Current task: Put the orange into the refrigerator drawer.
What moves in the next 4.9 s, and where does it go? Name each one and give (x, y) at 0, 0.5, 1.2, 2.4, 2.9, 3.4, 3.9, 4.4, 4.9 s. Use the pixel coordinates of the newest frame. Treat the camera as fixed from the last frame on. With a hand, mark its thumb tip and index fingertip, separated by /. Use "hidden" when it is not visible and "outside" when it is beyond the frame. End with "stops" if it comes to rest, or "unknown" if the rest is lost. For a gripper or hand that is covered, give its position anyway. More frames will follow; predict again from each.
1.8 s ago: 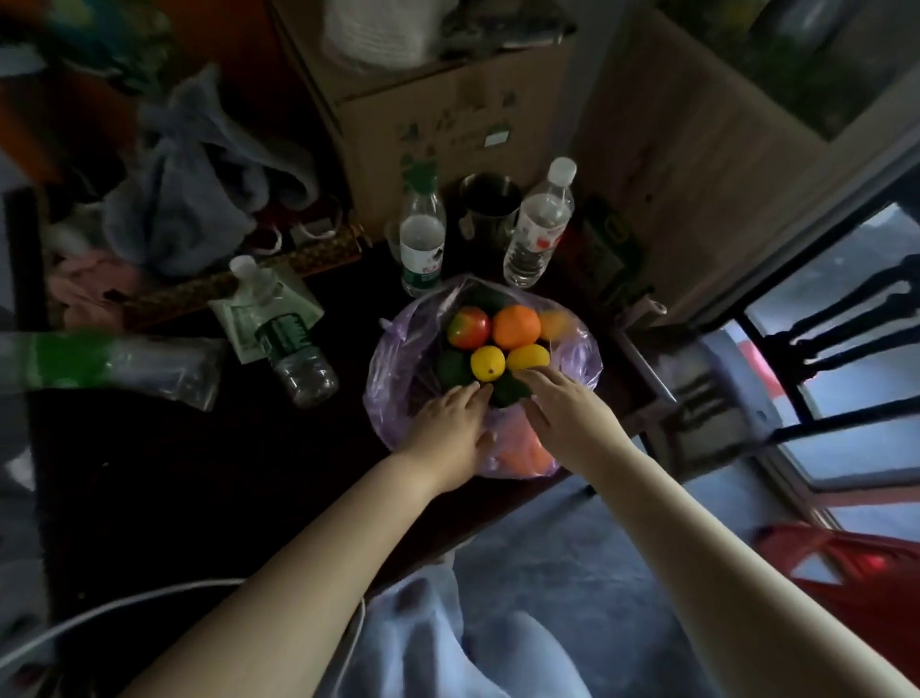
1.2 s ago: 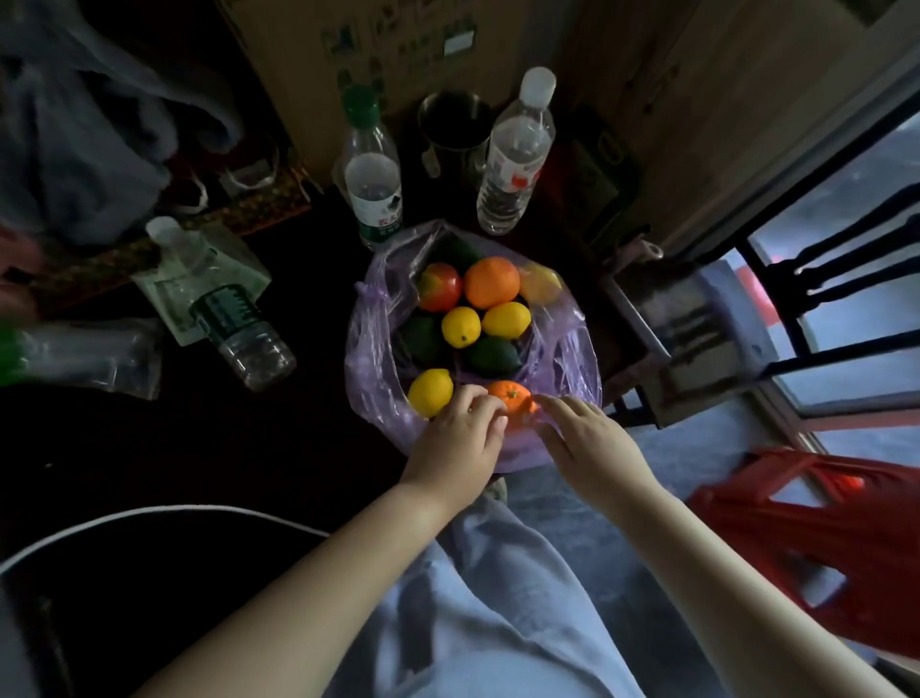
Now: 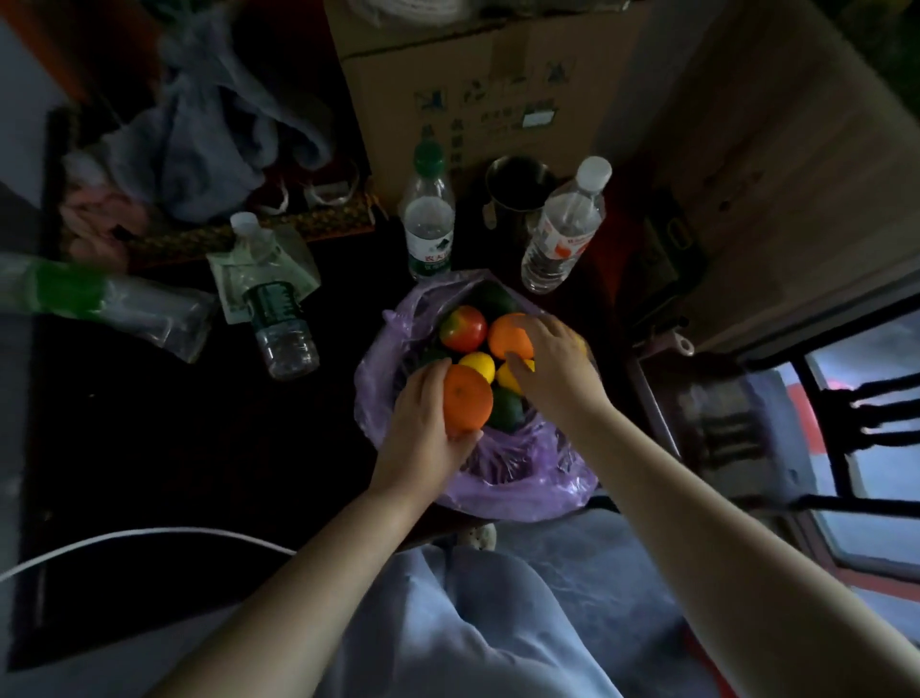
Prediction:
orange: (463, 399) (443, 395) (448, 380) hidden hidden hidden hidden hidden hidden
orange: (512, 337) (515, 339) (531, 335) hidden hidden hidden hidden hidden hidden
left hand: (479, 432)/(447, 359) (466, 419)/(420, 351) (466, 419)/(435, 342) unknown
right hand: (508, 352)/(514, 315) (501, 353)/(507, 305) (514, 354)/(531, 292) unknown

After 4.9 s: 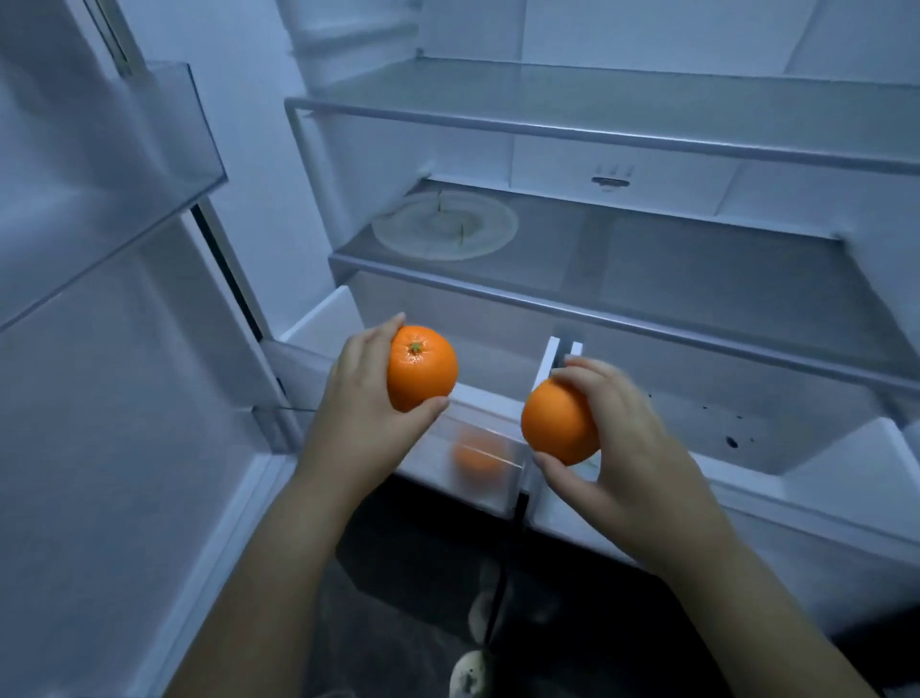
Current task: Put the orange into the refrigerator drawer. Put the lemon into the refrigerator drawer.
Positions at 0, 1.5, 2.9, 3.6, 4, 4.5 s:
orange: (421, 367) (406, 383) hidden hidden hidden hidden
orange: (561, 420) (448, 386) hidden hidden hidden hidden
left hand: (446, 397)/(405, 309) (399, 392)/(406, 349) outside unknown
right hand: (535, 459)/(550, 377) (439, 405)/(446, 372) outside unknown

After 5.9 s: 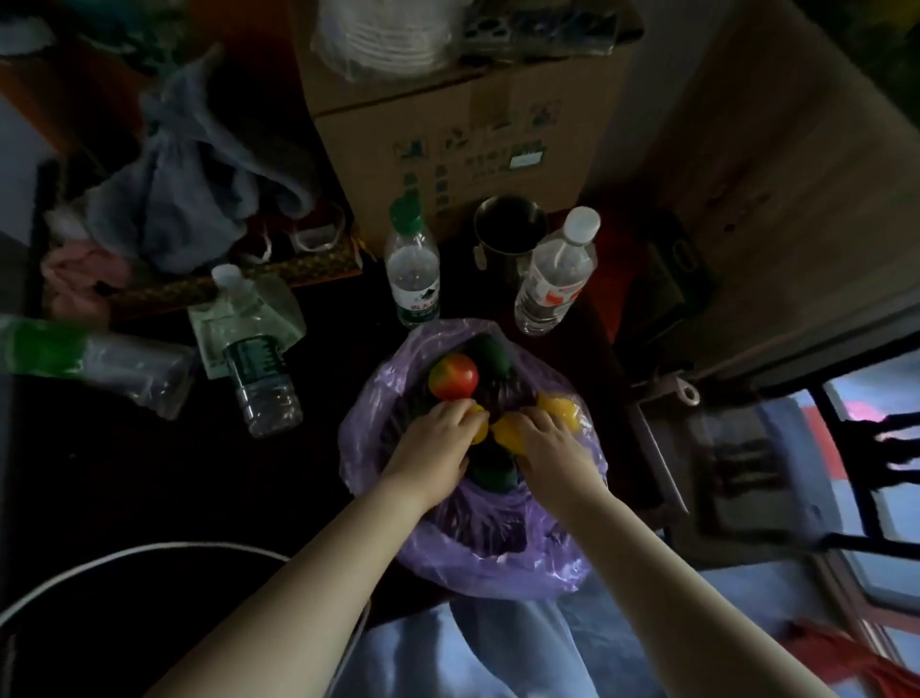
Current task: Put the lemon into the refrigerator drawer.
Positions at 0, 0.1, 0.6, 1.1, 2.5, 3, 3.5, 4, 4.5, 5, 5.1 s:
small yellow lemon: (474, 425) (475, 426) (396, 419) hidden hidden hidden hidden hidden hidden hidden hidden
yellow lemon: (512, 433) (512, 433) (469, 406) hidden hidden hidden hidden hidden hidden hidden hidden
left hand: (463, 449)/(485, 407) (460, 444)/(482, 405) (414, 444)/(384, 390) unknown
right hand: (521, 453)/(506, 407) (521, 454)/(506, 409) (466, 431)/(462, 375) unknown

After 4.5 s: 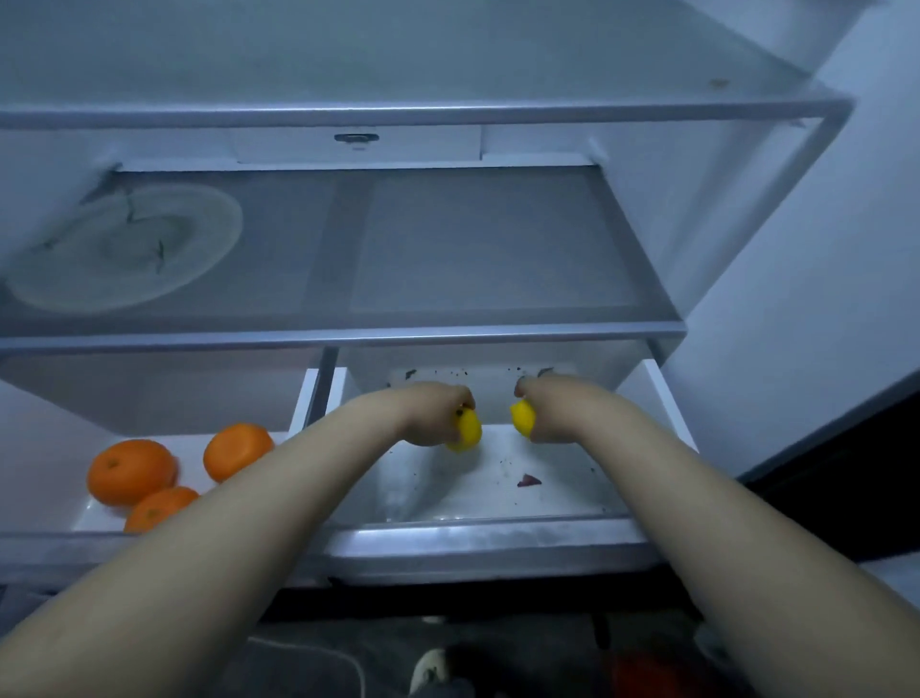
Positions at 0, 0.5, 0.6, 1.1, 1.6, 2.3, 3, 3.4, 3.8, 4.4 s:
yellow lemon: (525, 417) (512, 423) (512, 425) (489, 462) (489, 462) hidden hidden hidden hidden hidden
left hand: (459, 431)/(469, 403) (461, 436)/(482, 392) (459, 440)/(482, 392) (473, 446)/(478, 400) (285, 520)/(237, 407) unknown
right hand: (528, 415)/(521, 390) (528, 445)/(520, 422) (529, 448)/(523, 425) (513, 415)/(519, 386) (395, 461)/(383, 359) unknown

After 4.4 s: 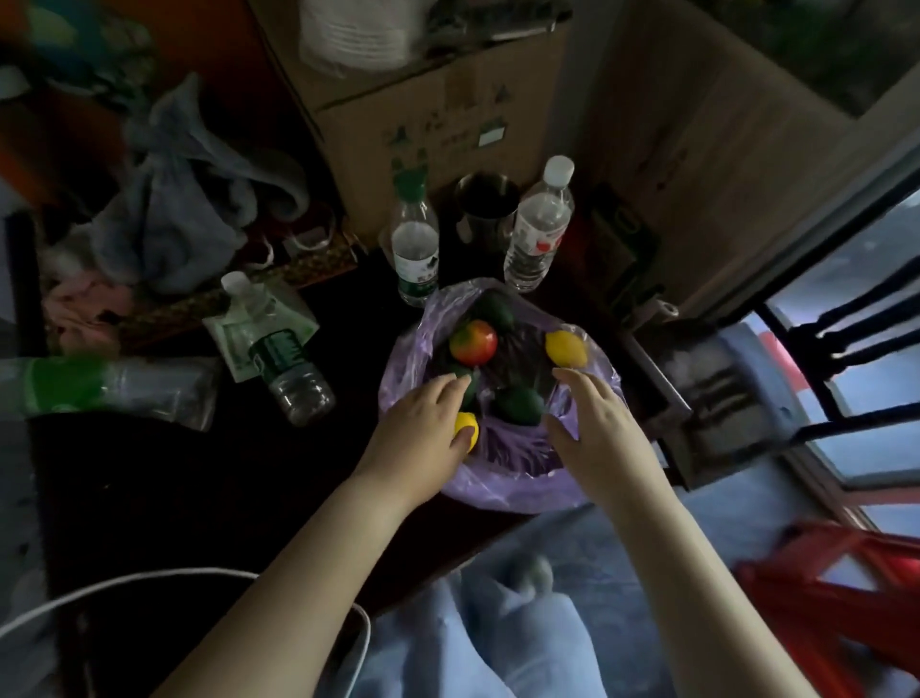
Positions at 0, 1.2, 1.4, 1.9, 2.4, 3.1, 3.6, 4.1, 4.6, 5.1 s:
yellow lemon: (464, 429) (483, 414) (496, 386) (602, 420) hidden hidden hidden hidden hidden hidden
yellow lemon: (566, 348) (563, 342) (581, 320) (782, 503) hidden hidden hidden hidden hidden hidden
left hand: (476, 417)/(468, 363) (485, 435)/(473, 388) (498, 418)/(491, 363) (600, 455)/(626, 366) unknown
right hand: (547, 416)/(556, 366) (556, 354)/(563, 327) (570, 331)/(580, 294) (744, 505)/(808, 446) unknown

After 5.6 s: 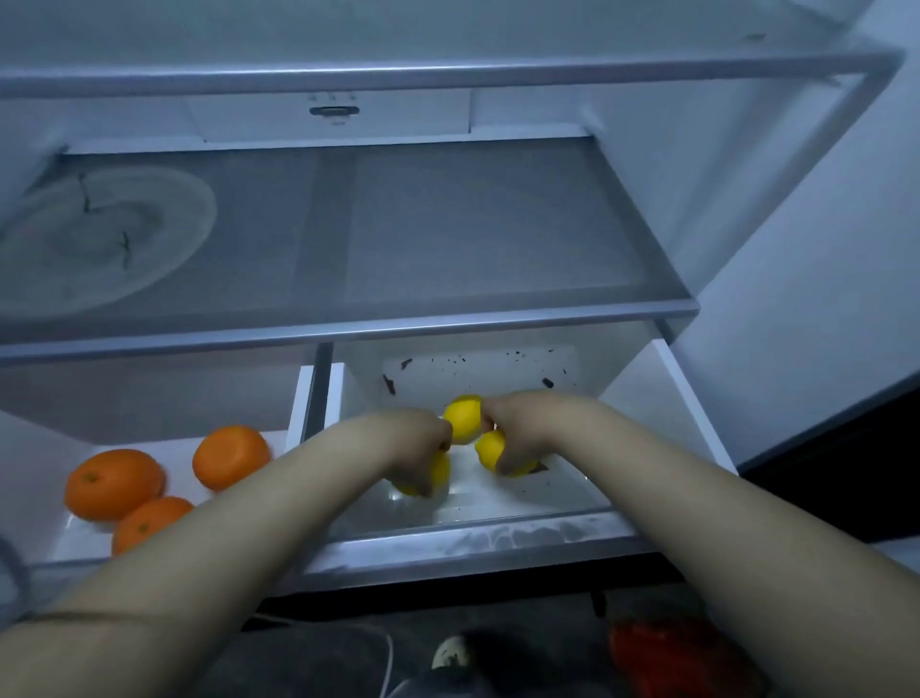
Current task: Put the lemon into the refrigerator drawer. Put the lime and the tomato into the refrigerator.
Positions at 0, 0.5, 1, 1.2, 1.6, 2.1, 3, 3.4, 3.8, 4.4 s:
yellow lemon: (425, 472) (440, 474) (414, 488) (414, 488) hidden hidden hidden hidden hidden hidden
left hand: (430, 487)/(440, 449) (427, 471)/(442, 450) (444, 460)/(449, 429) (434, 422)/(433, 377) unknown
right hand: (503, 462)/(493, 437) (490, 458)/(488, 441) (490, 433)/(482, 404) (494, 398)/(486, 363) outside unknown

